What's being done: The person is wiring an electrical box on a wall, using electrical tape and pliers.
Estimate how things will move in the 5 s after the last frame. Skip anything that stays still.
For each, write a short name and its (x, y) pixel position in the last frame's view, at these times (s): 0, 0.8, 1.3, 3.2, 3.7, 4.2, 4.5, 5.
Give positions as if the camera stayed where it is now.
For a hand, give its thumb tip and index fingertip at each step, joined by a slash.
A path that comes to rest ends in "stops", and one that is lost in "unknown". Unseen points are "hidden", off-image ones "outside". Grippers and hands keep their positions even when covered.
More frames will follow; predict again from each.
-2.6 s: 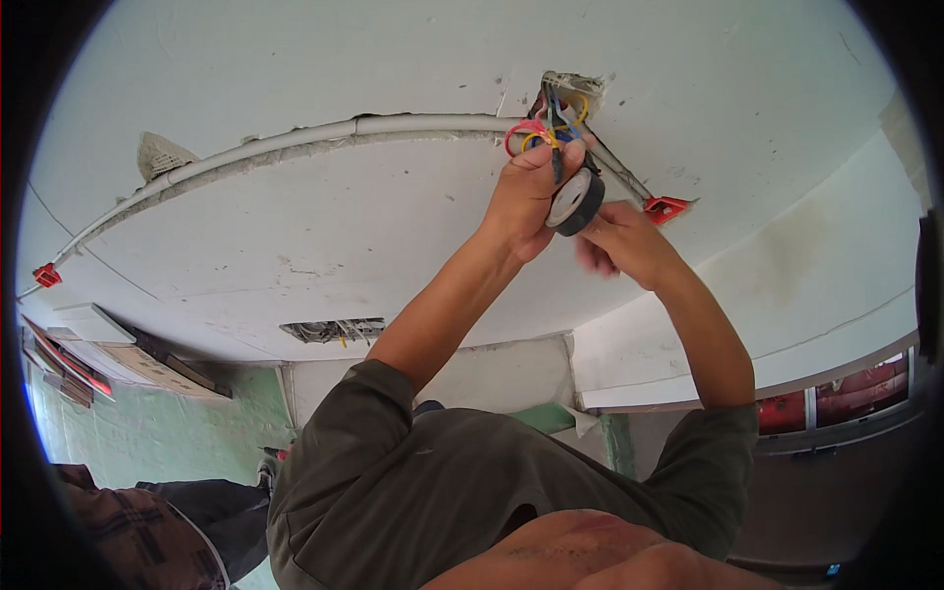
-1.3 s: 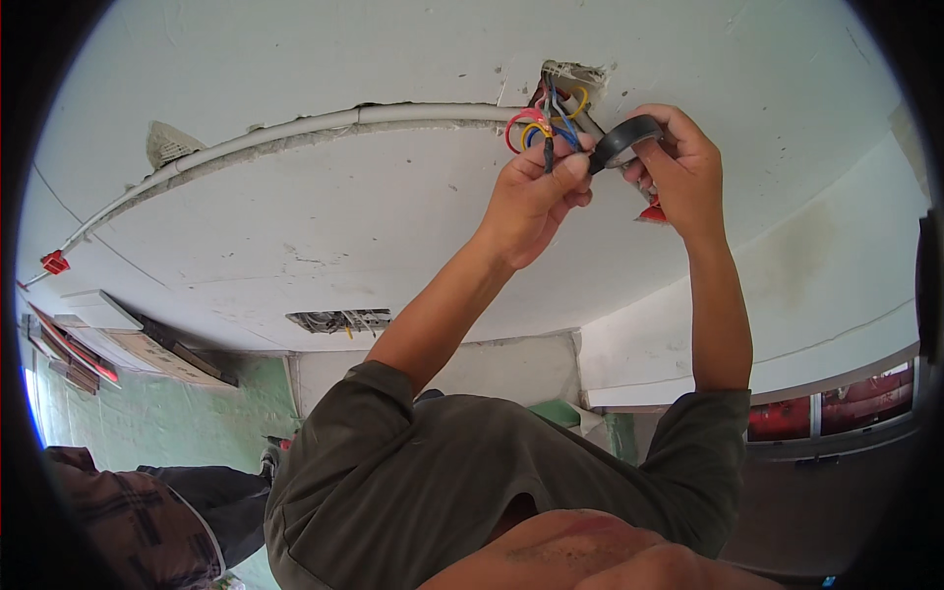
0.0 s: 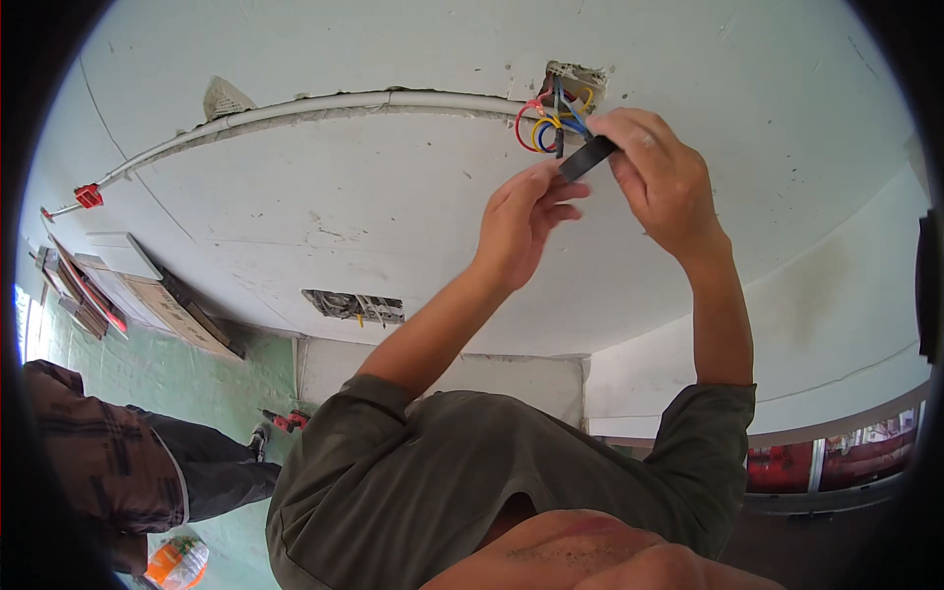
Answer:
roll of black electrical tape: (587, 158) (587, 187) (632, 143) (629, 136) (571, 176) (624, 121) (627, 147) (570, 165)
left hand: (549, 174)/(568, 157) (589, 145)/(597, 145) (594, 158)/(592, 138) (573, 122)/(586, 121) (575, 129)/(589, 134) (573, 118)/(591, 123) (572, 120)/(587, 122) (578, 125)/(588, 138)
right hand: (621, 151)/(595, 123) (595, 180)/(600, 170) (647, 148)/(642, 124) (632, 126)/(638, 118) (585, 170)/(598, 171) (623, 113)/(625, 90) (620, 146)/(624, 156) (576, 155)/(583, 142)

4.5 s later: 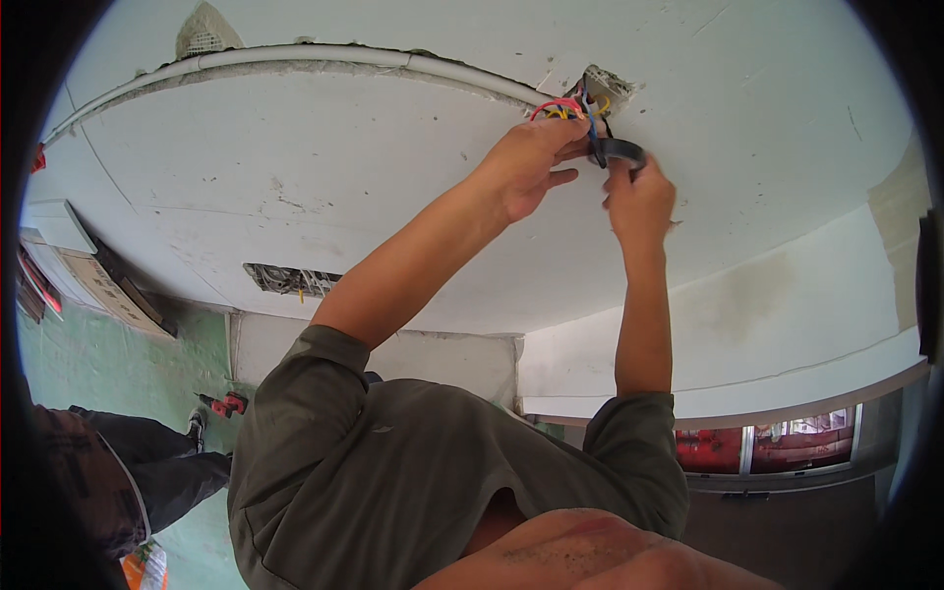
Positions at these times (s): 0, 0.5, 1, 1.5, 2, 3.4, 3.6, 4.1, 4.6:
roll of black electrical tape: (622, 153) (572, 164) (636, 142) (582, 170) (582, 155) (592, 177) (577, 179) (591, 176) (620, 148)
left hand: (584, 121)/(595, 125) (589, 128)/(593, 141) (591, 123)/(599, 131) (582, 123)/(595, 137) (581, 120)/(595, 126) (591, 130)/(604, 141) (593, 139)/(599, 147) (597, 141)/(602, 145) (589, 138)/(595, 145)
right hand: (617, 152)/(616, 161) (592, 159)/(603, 149) (640, 131)/(645, 124) (573, 168)/(568, 196) (611, 147)/(601, 127) (587, 188)/(582, 197) (588, 183)/(602, 171) (596, 186)/(596, 197) (629, 149)/(639, 136)

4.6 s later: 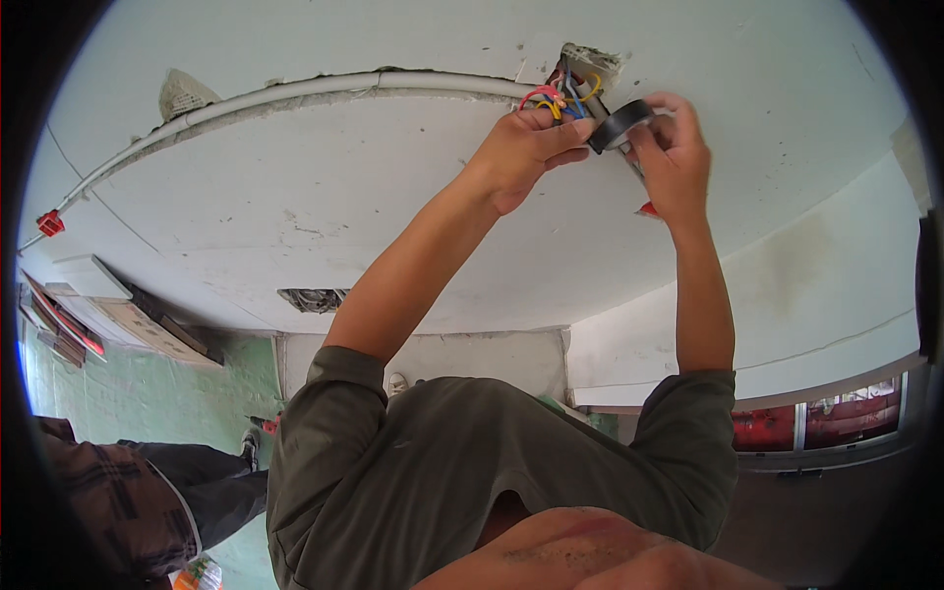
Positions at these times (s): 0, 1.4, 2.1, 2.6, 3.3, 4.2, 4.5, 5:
roll of black electrical tape: (621, 125) (606, 133) (572, 139) (582, 130) (599, 113) (595, 123) (593, 131) (570, 139)
bundle of colored wires: (559, 102) (524, 88) (488, 72) (514, 67) (500, 77) (522, 90) (497, 77) hidden
left hand: (583, 120)/(592, 126) (582, 149)/(596, 121) (559, 139)/(560, 113) (572, 124)/(570, 95) (582, 135)/(568, 116) (563, 120)/(565, 154) (573, 122)/(561, 148) (537, 98)/(540, 128)
right hand: (630, 124)/(638, 109) (608, 142)/(606, 129) (586, 152)/(576, 143) (517, 180)/(502, 198) (575, 145)/(560, 153) (619, 138)/(617, 115) (614, 143)/(594, 119) (596, 147)/(567, 133)

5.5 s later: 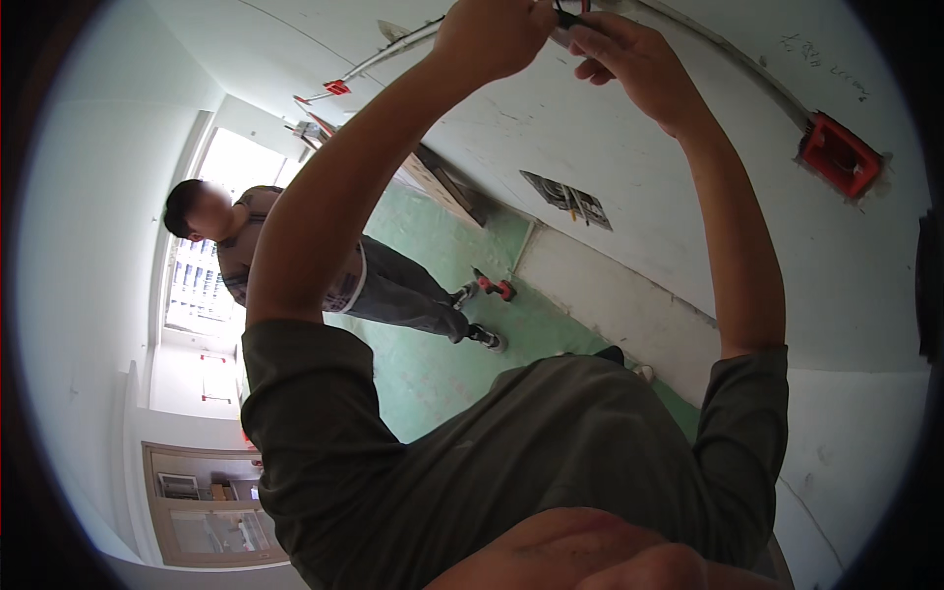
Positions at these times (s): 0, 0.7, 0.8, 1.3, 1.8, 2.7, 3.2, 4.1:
roll of black electrical tape: (572, 27) (577, 42) (577, 44) (584, 64) (646, 246) (579, 186) (581, 191) (561, 98)
bundle of colored wires: hidden outside outside outside (558, 1) (602, 1) (635, 4) outside
left hand: (537, 16)/(517, 22) (557, 26)/(529, 32) (547, 18)/(526, 36) (562, 24)/(536, 41) (621, 226)/(636, 199) (572, 181)/(583, 179) (578, 184)/(589, 188) (559, 120)/(548, 92)
right hand: (576, 36)/(570, 37) (563, 9)/(564, 50) (559, 11)/(563, 49) (593, 59)/(589, 83) (676, 233)/(651, 256) (640, 29)/(599, 1) (685, 21)/(695, 32) (552, 101)/(549, 85)

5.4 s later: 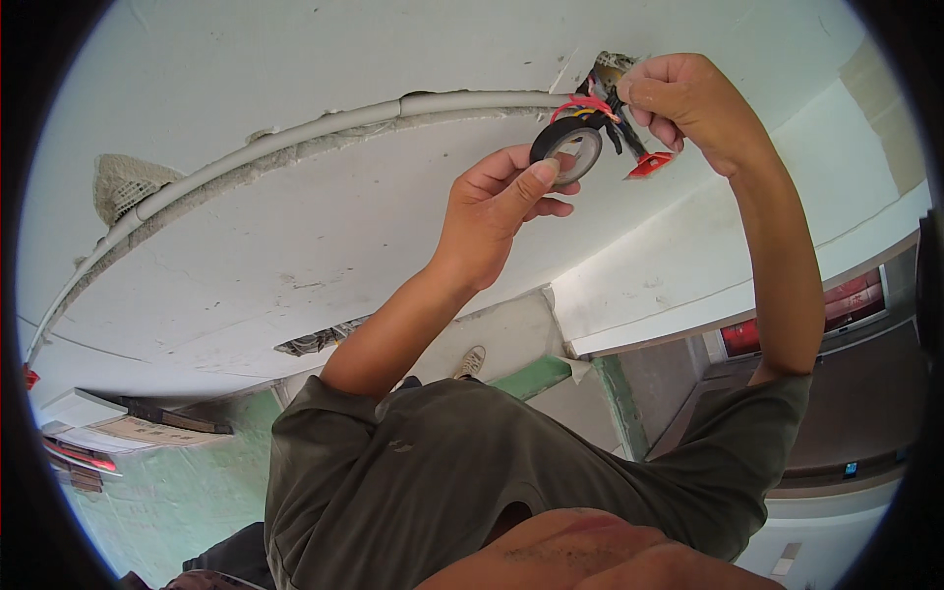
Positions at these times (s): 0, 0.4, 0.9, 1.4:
roll of black electrical tape: (566, 150) (560, 152) (555, 146) (569, 85)
left hand: (542, 163)/(564, 158) (538, 165)/(559, 161) (528, 158)/(548, 147) (517, 135)/(544, 115)
right hand: (626, 90)/(624, 101) (628, 105)/(608, 103) (649, 135)/(603, 113) (590, 80)/(564, 46)

